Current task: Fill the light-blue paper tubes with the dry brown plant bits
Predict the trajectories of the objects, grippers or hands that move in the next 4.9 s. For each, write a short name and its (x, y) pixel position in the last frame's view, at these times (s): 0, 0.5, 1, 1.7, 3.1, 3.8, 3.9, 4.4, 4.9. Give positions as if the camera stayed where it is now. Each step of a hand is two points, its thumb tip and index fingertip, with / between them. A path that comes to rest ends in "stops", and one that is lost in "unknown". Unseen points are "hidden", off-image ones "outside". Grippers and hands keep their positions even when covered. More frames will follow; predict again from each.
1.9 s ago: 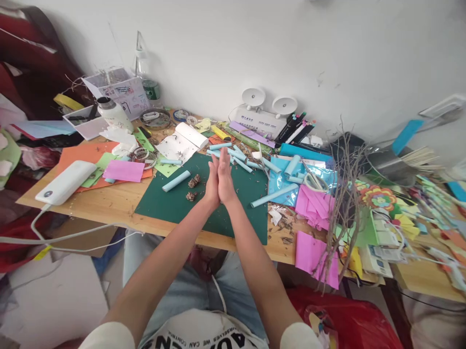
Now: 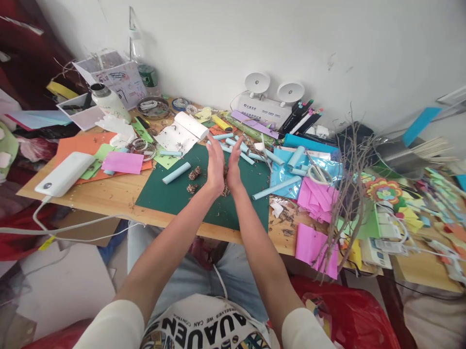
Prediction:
crumbled dry brown plant bits: (225, 174) (220, 175) (215, 176) (229, 169) (228, 172) (228, 171) (228, 171) (224, 179) (225, 176)
right hand: (236, 150)/(241, 135) (233, 153)/(237, 133) (226, 165)/(225, 149) (233, 170)/(232, 163) (233, 169)/(232, 167) (229, 170)/(227, 167) (229, 170)/(228, 169) (234, 174)/(232, 168) (225, 190)/(229, 183)

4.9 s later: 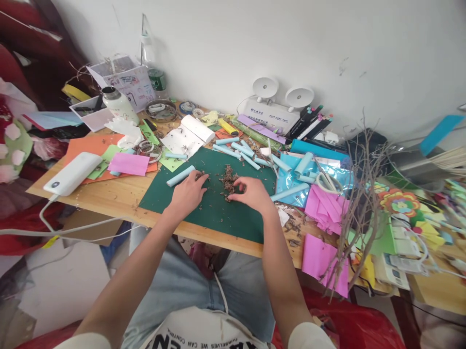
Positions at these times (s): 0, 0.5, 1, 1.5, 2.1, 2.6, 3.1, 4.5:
dry brown plant clump: (199, 175) (211, 176) (210, 182) hidden hidden hidden hidden hidden
left hand: (203, 187)/(207, 176) (215, 195)/(215, 173) (210, 195)/(215, 168) (220, 184)/(221, 178) (230, 173)/(229, 173) (233, 172)/(230, 171) (230, 171)/(227, 171) (229, 172)/(226, 170)
right hand: (229, 195)/(233, 188) (227, 195)/(232, 190) (232, 181)/(227, 179) (223, 184)/(220, 176) (237, 172)/(239, 170) (233, 174)/(231, 168) (233, 173)/(232, 167) (235, 171)/(235, 168)

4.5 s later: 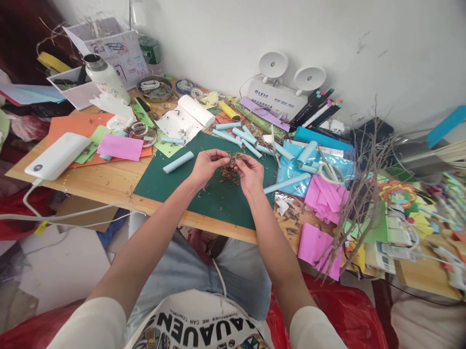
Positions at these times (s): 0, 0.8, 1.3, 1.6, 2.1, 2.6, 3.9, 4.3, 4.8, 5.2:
left hand: (231, 159)/(227, 157) (231, 160)/(227, 159) (229, 157)/(233, 158) (231, 159)/(232, 151) (220, 164)/(227, 154) (237, 174)/(239, 159) (236, 162)/(233, 160) (236, 162)/(234, 160) (224, 165)/(226, 160) (208, 191)/(210, 165)
right hand: (237, 158)/(237, 155) (239, 157)/(235, 158) (230, 165)/(225, 156) (232, 168)/(232, 145) (240, 169)/(232, 155) (240, 165)/(236, 163) (240, 162)/(235, 160) (234, 165)/(230, 160) (236, 171)/(235, 160) (243, 167)/(239, 160)

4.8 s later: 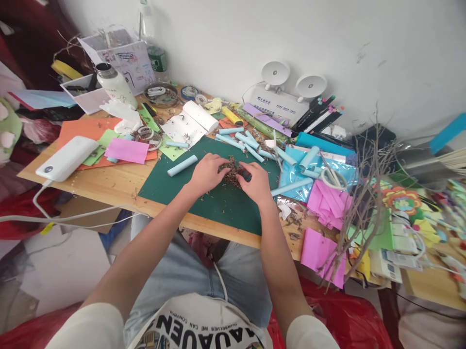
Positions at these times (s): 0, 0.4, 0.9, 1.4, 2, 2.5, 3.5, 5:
left hand: (227, 168)/(229, 163) (211, 194)/(214, 168) (221, 178)/(224, 169) (220, 186)/(225, 185) (221, 189)/(222, 193) (225, 176)/(227, 176) (227, 175)/(229, 174) (227, 172)/(225, 178)
right hand: (239, 174)/(238, 164) (246, 171)/(242, 163) (247, 170)/(241, 168) (236, 183)/(238, 186) (238, 178)/(236, 178) (238, 180)/(234, 172) (231, 175)/(228, 172) (237, 175)/(232, 176)

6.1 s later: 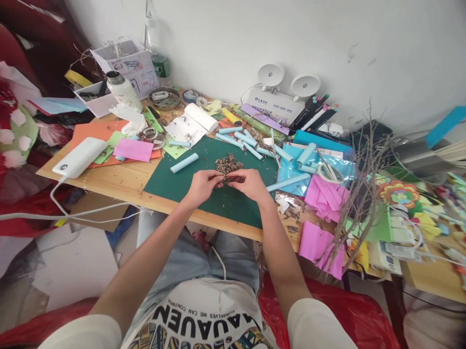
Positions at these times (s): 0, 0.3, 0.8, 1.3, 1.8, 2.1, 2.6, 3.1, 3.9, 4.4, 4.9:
left hand: (224, 177)/(224, 179) (229, 179)/(226, 180) (230, 177)/(229, 181) (230, 179)/(230, 178) (227, 180)/(230, 179) (228, 182)/(235, 180) (225, 180)/(229, 181) (221, 180)/(224, 180) (222, 184)/(227, 184) (220, 185)/(226, 185) (220, 185)/(222, 186)

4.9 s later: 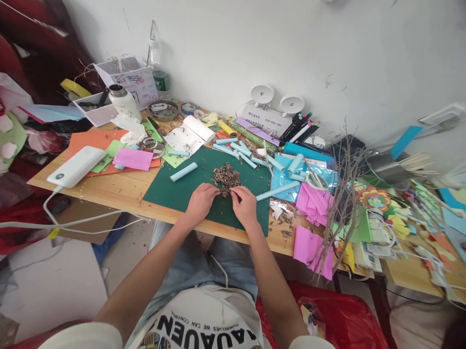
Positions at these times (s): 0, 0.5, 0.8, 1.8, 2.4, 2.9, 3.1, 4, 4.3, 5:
left hand: (218, 192)/(220, 194) (221, 193)/(221, 194) (216, 181)/(220, 174) (215, 173)/(223, 164) (210, 176)/(213, 170) (223, 181)/(222, 178) (220, 178)/(222, 179) (228, 174)/(229, 171) (228, 174)/(224, 174) (226, 176)/(225, 174)
right hand: (234, 192)/(228, 190) (229, 182)/(227, 179) (236, 176)/(232, 176) (240, 176)/(233, 170) (234, 173)/(228, 171) (232, 176)/(227, 177) stops

